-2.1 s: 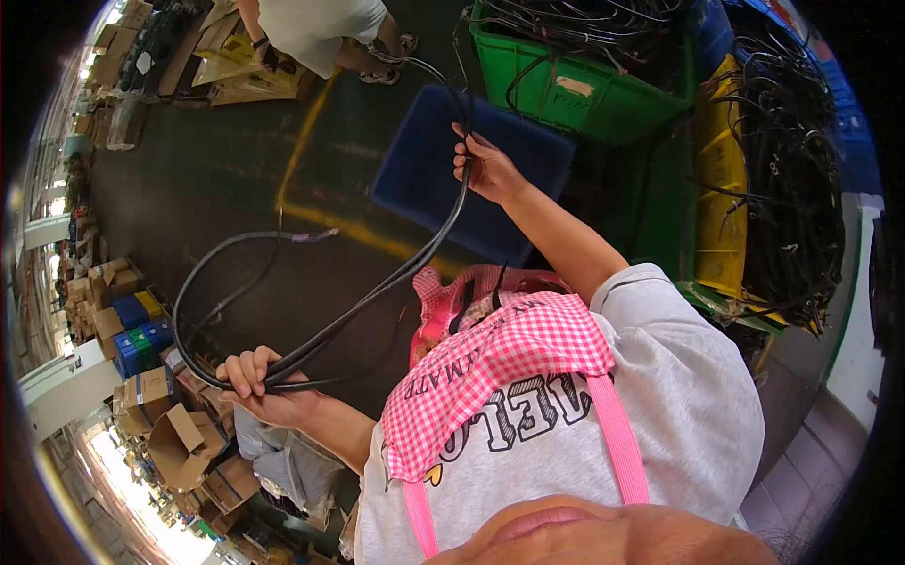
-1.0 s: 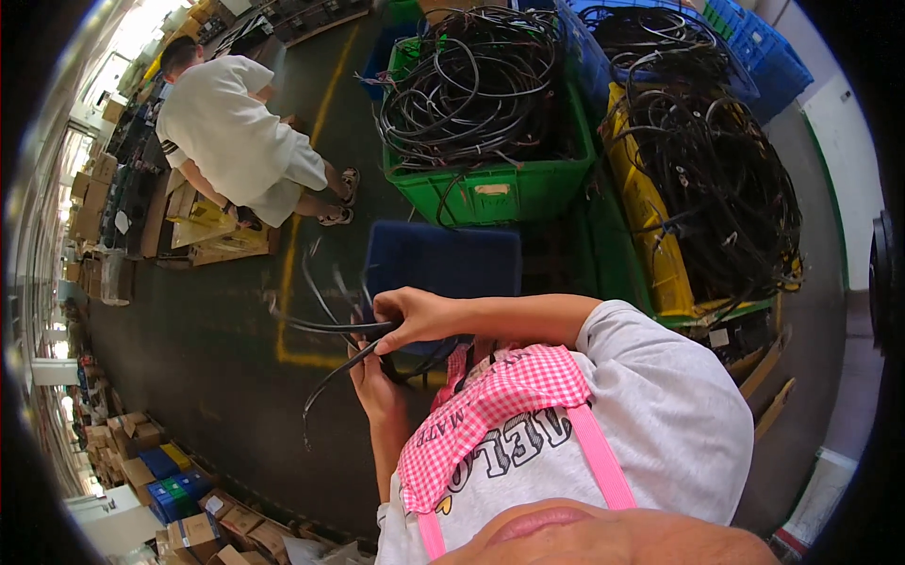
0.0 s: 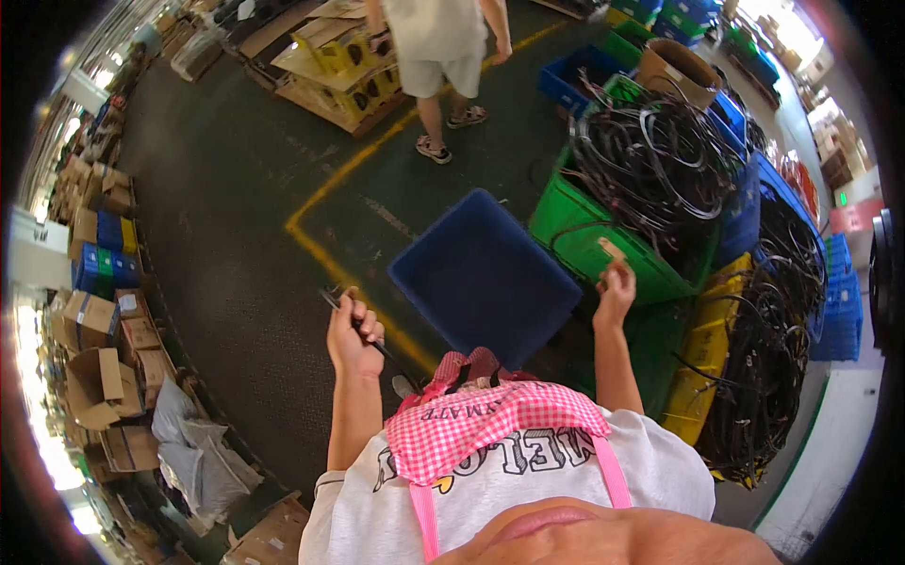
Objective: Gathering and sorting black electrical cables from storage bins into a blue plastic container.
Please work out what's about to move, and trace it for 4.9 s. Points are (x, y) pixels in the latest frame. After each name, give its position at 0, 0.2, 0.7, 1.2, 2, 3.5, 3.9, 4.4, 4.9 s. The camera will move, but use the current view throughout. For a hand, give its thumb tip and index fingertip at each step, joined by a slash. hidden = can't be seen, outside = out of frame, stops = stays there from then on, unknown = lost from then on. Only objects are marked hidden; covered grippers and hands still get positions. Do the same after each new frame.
blue plastic container: (484, 280) (484, 280) (488, 275) (499, 285) (484, 290) (536, 151) stops
long black cable: hidden hidden hidden hidden hidden (652, 101) (639, 88) (633, 67) (638, 17)
bunch of short black cables: (356, 323) (328, 357) (259, 354) (235, 212) (356, 60) (610, 35) (640, 76) (651, 12) outside
left hand: (343, 296)/(353, 292) (314, 326)/(323, 323) (249, 334)/(253, 332) (235, 203)/(243, 202) (361, 57)/(356, 63) (611, 38)/(605, 37) (637, 74)/(628, 82) (634, 6)/(634, 12) outside
right hand: (613, 268)/(613, 262) (468, 300)/(467, 295) (384, 313)/(387, 317) (421, 250)/(422, 255) (418, 255)/(414, 256) (648, 88)/(642, 86) (618, 41)/(610, 42) (607, 105)/(605, 111) (626, 26)/(632, 24)

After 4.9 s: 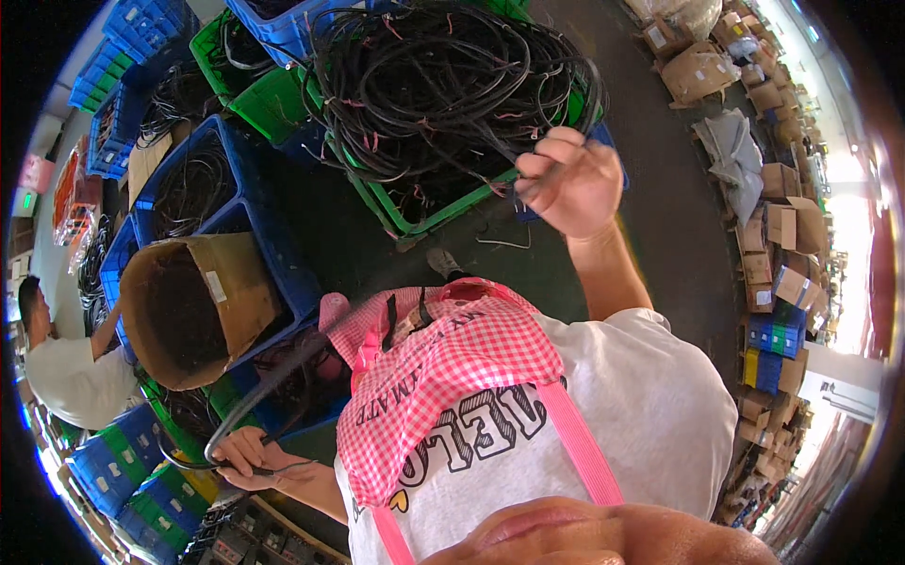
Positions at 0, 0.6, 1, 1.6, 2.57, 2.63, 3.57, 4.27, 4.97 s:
long black cable: (410, 261) (511, 295) (526, 251) (549, 190) (502, 136) (502, 141) (477, 98) hidden hidden
bunch of short black cables: (212, 466) (234, 381) (247, 351) (277, 321) (301, 301) (305, 298) (340, 243) (334, 310) (368, 525)
left hand: (219, 466)/(219, 449) (253, 387)/(266, 374) (277, 357)/(291, 350) (314, 336)/(325, 326) (342, 308)/(352, 295) (354, 296)/(361, 286) (380, 236)/(381, 235) (350, 296)/(347, 280) (375, 519)/(371, 506)
right hand: (594, 144)/(579, 143) (763, 173)/(739, 212) (780, 185)/(754, 213) (807, 103)/(783, 126) outside outside outside outside/(505, 7) (377, 366)/(382, 353)

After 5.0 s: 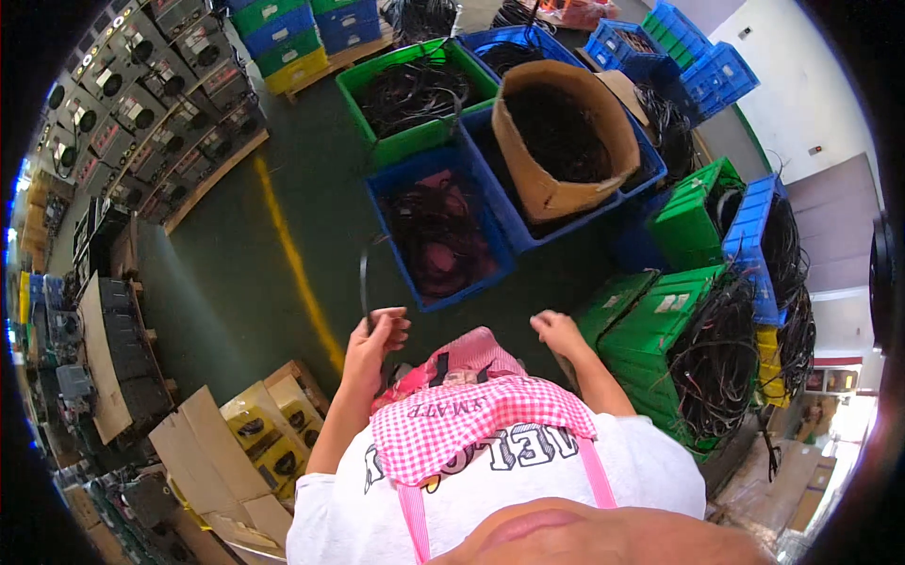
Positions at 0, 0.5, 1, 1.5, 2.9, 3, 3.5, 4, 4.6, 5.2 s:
bunch of short black cables: (366, 304) (226, 277) (206, 168) (259, 41) outside outside outside outside outside outside
left hand: (386, 317)/(400, 312) (222, 268)/(233, 263) (204, 153)/(213, 153) (263, 41)/(272, 45) outside outside outside outside outside outside
right hand: (539, 324)/(543, 326) (491, 330)/(497, 334) (330, 130)/(334, 137) (381, 222)/(388, 223) (470, 70)/(469, 76) (484, 73)/(486, 81) (486, 49)/(488, 58) outside outside (521, 73)/(525, 79)

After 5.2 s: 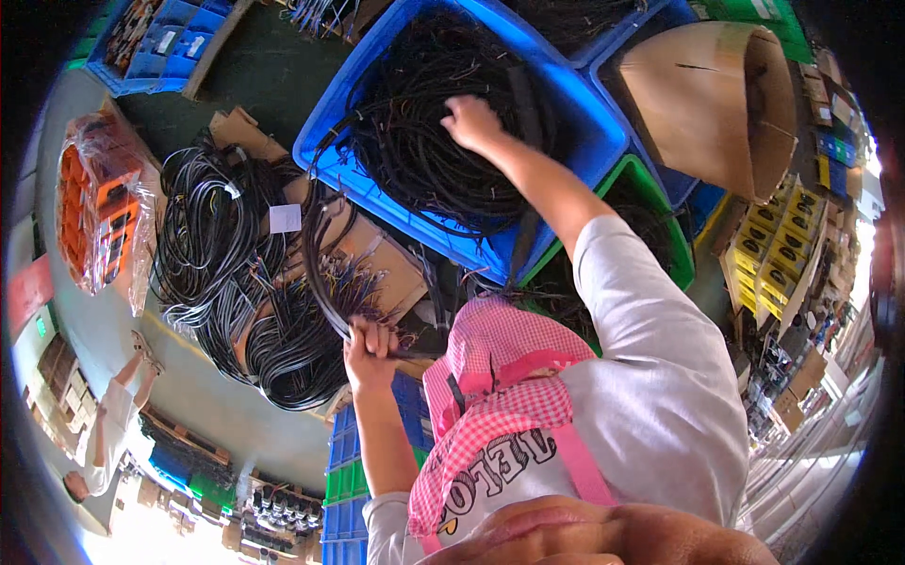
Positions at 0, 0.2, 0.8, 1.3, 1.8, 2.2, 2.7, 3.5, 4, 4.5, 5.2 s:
bunch of short black cables: (346, 328) (340, 346) (397, 258) (346, 308) (236, 418) (203, 481) (289, 429) (376, 254) (298, 424) (245, 422) (308, 412)
thick tape-wrapped cable: (529, 120) (532, 158) (526, 158) (531, 170) (513, 183) (513, 183) (498, 155) (451, 132) (435, 141) stops
left hand: (350, 324)/(362, 322) (342, 356)/(355, 353) (388, 239)/(403, 215) (319, 309)/(333, 293) (152, 503)/(163, 508) (164, 493)/(174, 498) (230, 440)/(240, 443) (415, 262)/(409, 247) (217, 436)/(230, 415) (232, 412)/(246, 413) (291, 434)/(291, 409)
right hand: (449, 118)/(453, 105) (492, 95)/(496, 80) (450, 217)/(453, 203) (523, 160)/(548, 145) (512, 168)/(537, 162) (509, 184)/(536, 165) (535, 132)/(531, 128) (465, 212)/(460, 201) (515, 160)/(520, 149) (460, 211)/(454, 212) (489, 180)/(491, 167)

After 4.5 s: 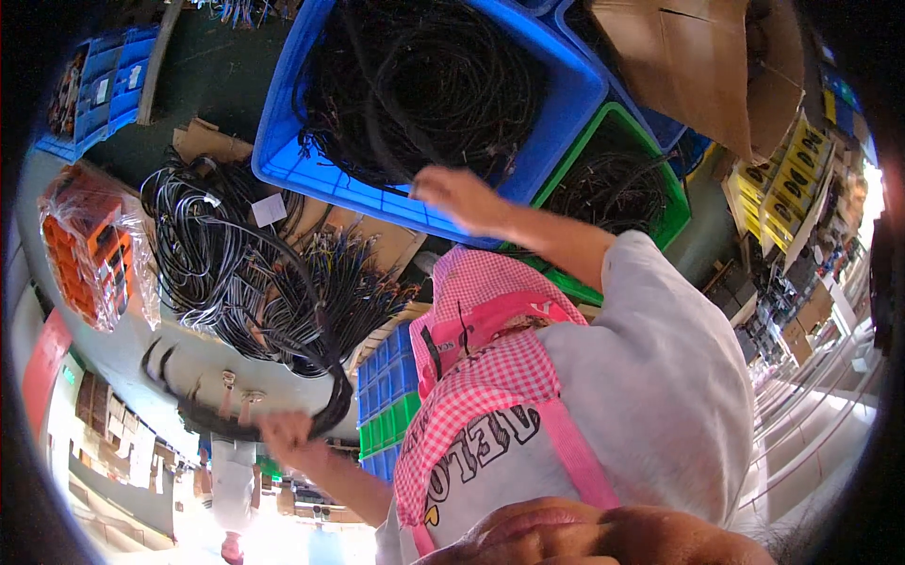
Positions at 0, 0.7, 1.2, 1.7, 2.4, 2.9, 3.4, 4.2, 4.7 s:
bunch of short black cables: (276, 428) (322, 412) (349, 351) (366, 350) (347, 335) (371, 374) (400, 414) (413, 395) (393, 392)
thick tape-wrapped cable: (385, 106) (385, 106) (385, 106) (298, 222) (348, 224) (348, 224) (370, 196) (360, 227) (406, 205)
left hand: (263, 423)/(274, 420) (311, 435)/(308, 412) (366, 358)/(363, 339) (368, 354)/(371, 315) (365, 341)/(363, 313) (383, 382)/(380, 364) (404, 425)/(401, 410) (406, 401)/(406, 388) (383, 394)/(379, 377)
right hand: (420, 200)/(417, 197) (458, 138)/(458, 124) (512, 186)/(503, 201) (439, 274)/(444, 262) (404, 311)/(409, 298) (381, 257)/(390, 254) (386, 209)/(393, 186) (369, 228)/(365, 218) (426, 208)/(410, 187)

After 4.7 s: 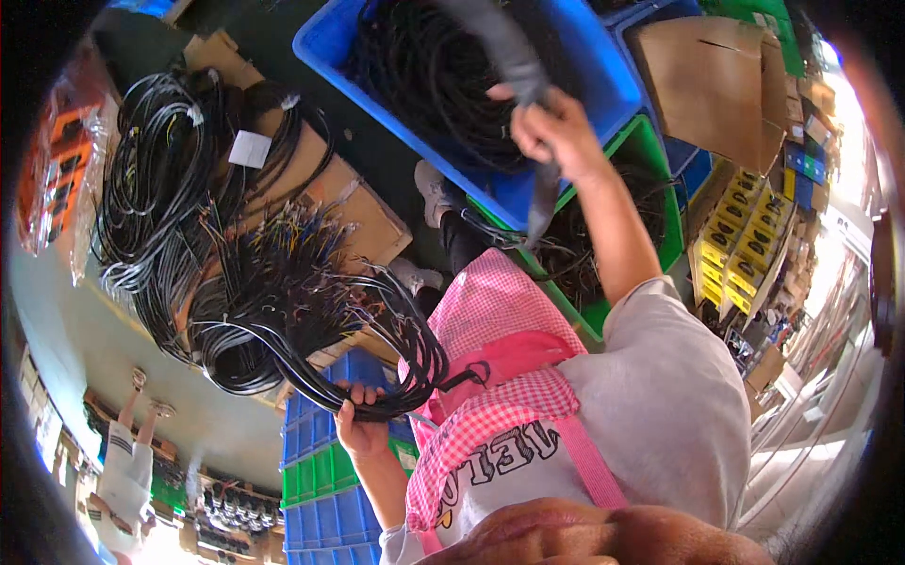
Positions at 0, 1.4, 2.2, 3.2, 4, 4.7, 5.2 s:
bunch of short black cables: (361, 407) (377, 319) (352, 341) (357, 342) (328, 429) (306, 435) (289, 438)
thick tape-wrapped cable: (523, 78) (542, 99) (542, 99) (542, 99) (490, 96) (621, 82) (621, 82)
left hand: (347, 407)/(342, 384) (376, 315)/(377, 295) (342, 357)/(336, 337) (340, 350)/(346, 330) (302, 452)/(296, 392) (282, 496)/(290, 457) (277, 505)/(282, 464)
right hand: (520, 110)/(495, 95) (465, 169)/(472, 156) (472, 166)/(474, 161) (476, 196)/(469, 174) (481, 136)/(504, 121) (492, 151)/(492, 130) (477, 166)/(482, 149)

